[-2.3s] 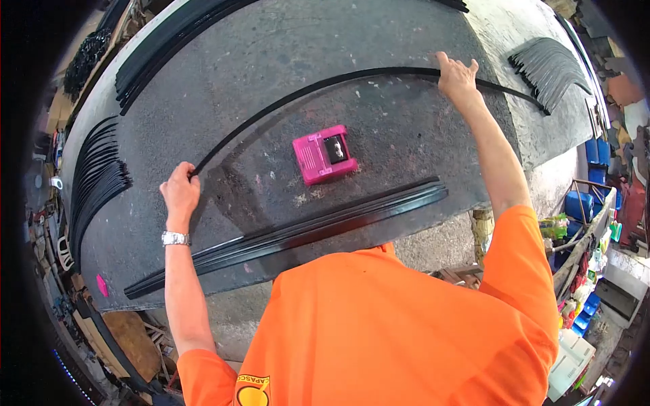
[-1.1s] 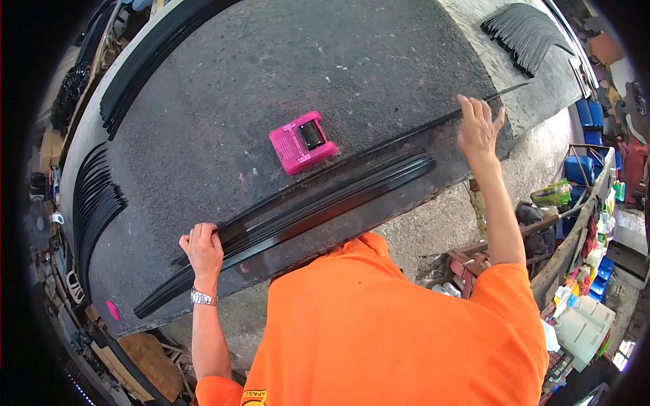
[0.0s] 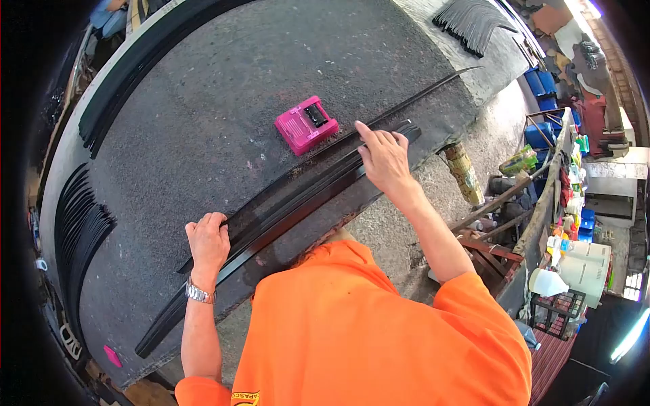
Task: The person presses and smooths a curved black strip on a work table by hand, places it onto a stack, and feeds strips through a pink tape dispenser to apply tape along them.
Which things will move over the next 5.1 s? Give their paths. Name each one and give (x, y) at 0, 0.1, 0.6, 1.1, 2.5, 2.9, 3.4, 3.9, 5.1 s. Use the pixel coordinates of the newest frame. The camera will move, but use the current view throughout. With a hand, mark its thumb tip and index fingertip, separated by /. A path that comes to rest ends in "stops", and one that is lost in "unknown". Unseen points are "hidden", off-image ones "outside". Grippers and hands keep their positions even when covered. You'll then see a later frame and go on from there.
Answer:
long curved black strip: (320, 155) (321, 155) (328, 144) (330, 145) (311, 165) (315, 162) stops
stack of straight black strips: (279, 216) (279, 216) (287, 207) (251, 240) (250, 257) stops
right hand: (362, 147)/(359, 121) (369, 151)/(370, 123) (405, 129)/(418, 110) (359, 172)/(377, 144) (316, 205)/(314, 171) (325, 190)/(329, 157) (324, 191)/(327, 158) (336, 183)/(339, 152) (326, 192)/(326, 159)

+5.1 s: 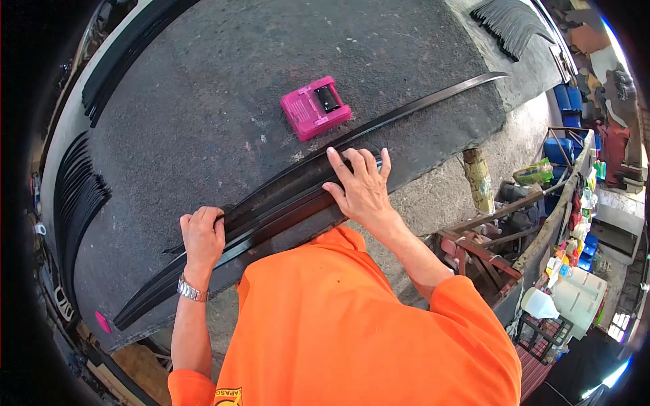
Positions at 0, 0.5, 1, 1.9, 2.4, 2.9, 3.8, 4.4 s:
long curved black strip: (323, 151) (313, 156) (293, 167) (276, 178) (272, 181) (278, 178) (274, 179) (285, 175)
right hand: (328, 186)/(332, 151) (316, 193)/(321, 156) (278, 217)/(275, 182) (257, 233)/(249, 201) (257, 232)/(253, 200) (275, 218)/(278, 184) (250, 236)/(246, 204) (274, 221)/(273, 188)

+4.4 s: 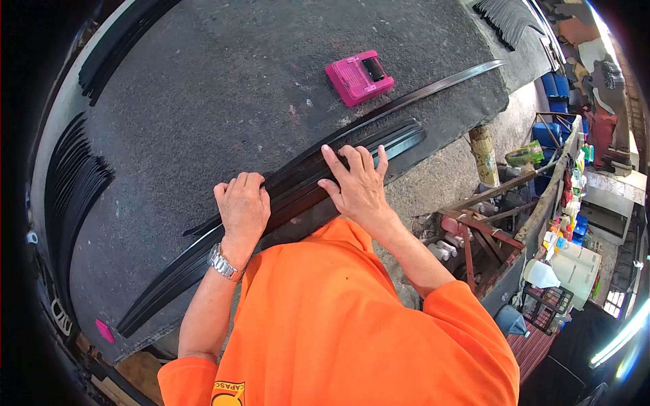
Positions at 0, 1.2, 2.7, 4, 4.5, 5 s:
right hand: (325, 183)/(329, 147) (387, 107)/(376, 84) (330, 176)/(327, 147) (346, 164)/(352, 134) (339, 168)/(346, 135) (324, 180)/(328, 145)

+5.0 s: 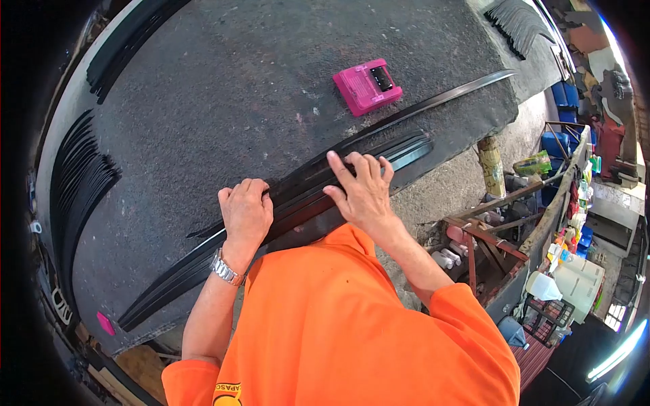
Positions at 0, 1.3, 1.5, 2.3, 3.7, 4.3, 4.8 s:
long curved black strip: (347, 142) (372, 123) (372, 122) (392, 117) (362, 114) (393, 109) (395, 107)
left hand: (266, 195)/(265, 189) (265, 194)/(264, 189) (268, 191)/(266, 187) (234, 212)/(232, 206) (217, 234)/(216, 224) stops
right hand: (328, 190)/(333, 155) (467, 129)/(480, 113) (468, 126)/(480, 110) (435, 132)/(447, 99) (459, 119)/(471, 94) (436, 114)/(444, 87) (435, 117)/(441, 91)

